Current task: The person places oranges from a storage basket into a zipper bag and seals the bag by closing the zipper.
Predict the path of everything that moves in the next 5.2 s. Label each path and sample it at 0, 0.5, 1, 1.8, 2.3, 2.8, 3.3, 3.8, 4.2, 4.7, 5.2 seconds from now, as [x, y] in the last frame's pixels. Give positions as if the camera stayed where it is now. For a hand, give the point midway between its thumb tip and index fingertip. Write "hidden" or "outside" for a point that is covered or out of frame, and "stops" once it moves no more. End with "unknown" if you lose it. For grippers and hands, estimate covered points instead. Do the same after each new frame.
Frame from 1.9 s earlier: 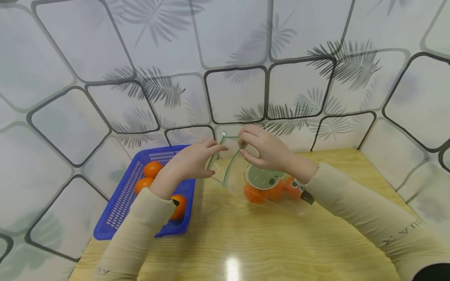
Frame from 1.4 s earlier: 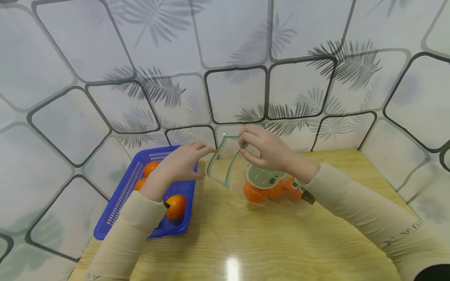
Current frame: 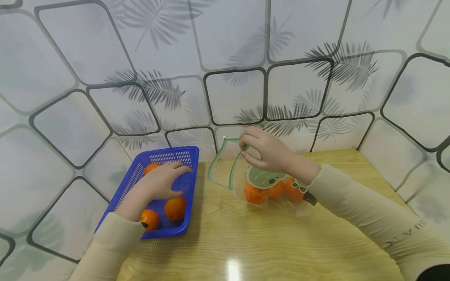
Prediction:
orange: [176, 208] [176, 208] [176, 208] [176, 208] [177, 208] [176, 201] [178, 196] [180, 189] [181, 185] [185, 176] [194, 167]
left hand: [187, 182] [182, 189] [178, 199] [178, 206] [180, 203] [179, 199] [181, 196] [181, 191] [184, 186] [188, 177] [196, 169]

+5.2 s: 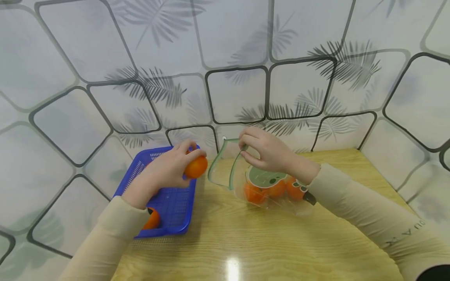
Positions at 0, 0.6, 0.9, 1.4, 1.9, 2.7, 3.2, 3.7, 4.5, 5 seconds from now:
orange: [195, 165] [208, 160] [215, 161] [219, 164] [221, 166] [236, 180] stops
left hand: [197, 168] [210, 162] [216, 163] [221, 166] [223, 168] [218, 167] [207, 166] [194, 166] [179, 169] [172, 168]

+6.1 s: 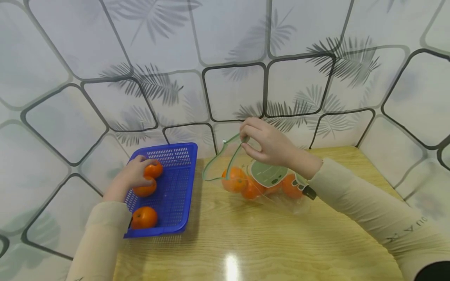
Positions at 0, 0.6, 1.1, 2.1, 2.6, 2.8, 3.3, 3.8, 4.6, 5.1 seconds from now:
orange: [145, 187] [146, 186] [146, 186] [146, 188] [148, 189] [150, 187] [157, 178] [170, 170] [197, 156] [212, 155]
left hand: [155, 173] [149, 179] [149, 181] [149, 185] [151, 187] [153, 185] [160, 177] [173, 170] [200, 158] [214, 157]

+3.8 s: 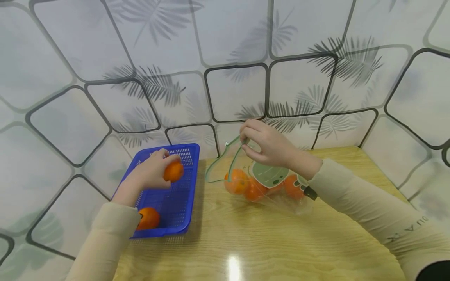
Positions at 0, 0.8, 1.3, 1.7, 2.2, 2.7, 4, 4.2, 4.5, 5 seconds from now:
orange: [172, 170] [200, 157] [215, 156] [222, 156] [233, 161] [234, 180] stops
left hand: [175, 171] [202, 158] [216, 157] [224, 158] [231, 158] [226, 159] [189, 161] [185, 162] [181, 163] [175, 163]

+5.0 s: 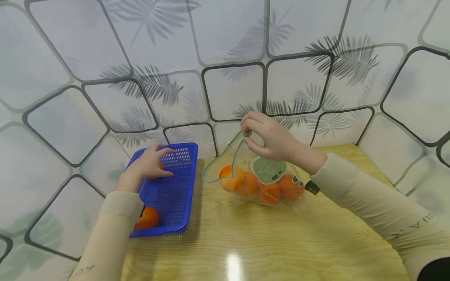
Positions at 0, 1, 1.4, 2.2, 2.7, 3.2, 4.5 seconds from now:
orange: [156, 169] [155, 167] [155, 167] [153, 173] [155, 175] [158, 170] [176, 151]
left hand: [174, 162] [162, 166] [161, 165] [156, 172] [158, 173] [162, 168] [180, 151]

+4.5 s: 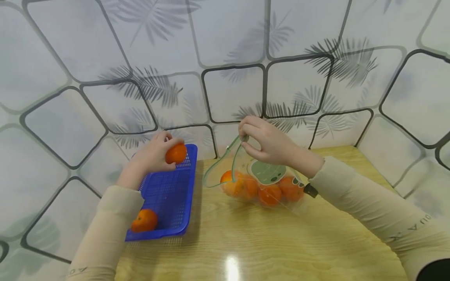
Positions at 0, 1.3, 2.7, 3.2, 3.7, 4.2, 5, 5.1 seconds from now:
orange: [176, 153] [227, 163] [245, 161] [245, 161] [245, 161] [245, 161] hidden hidden
left hand: [179, 153] [230, 162] [227, 162] [206, 163] [183, 172] [168, 188] [150, 216] [149, 219]

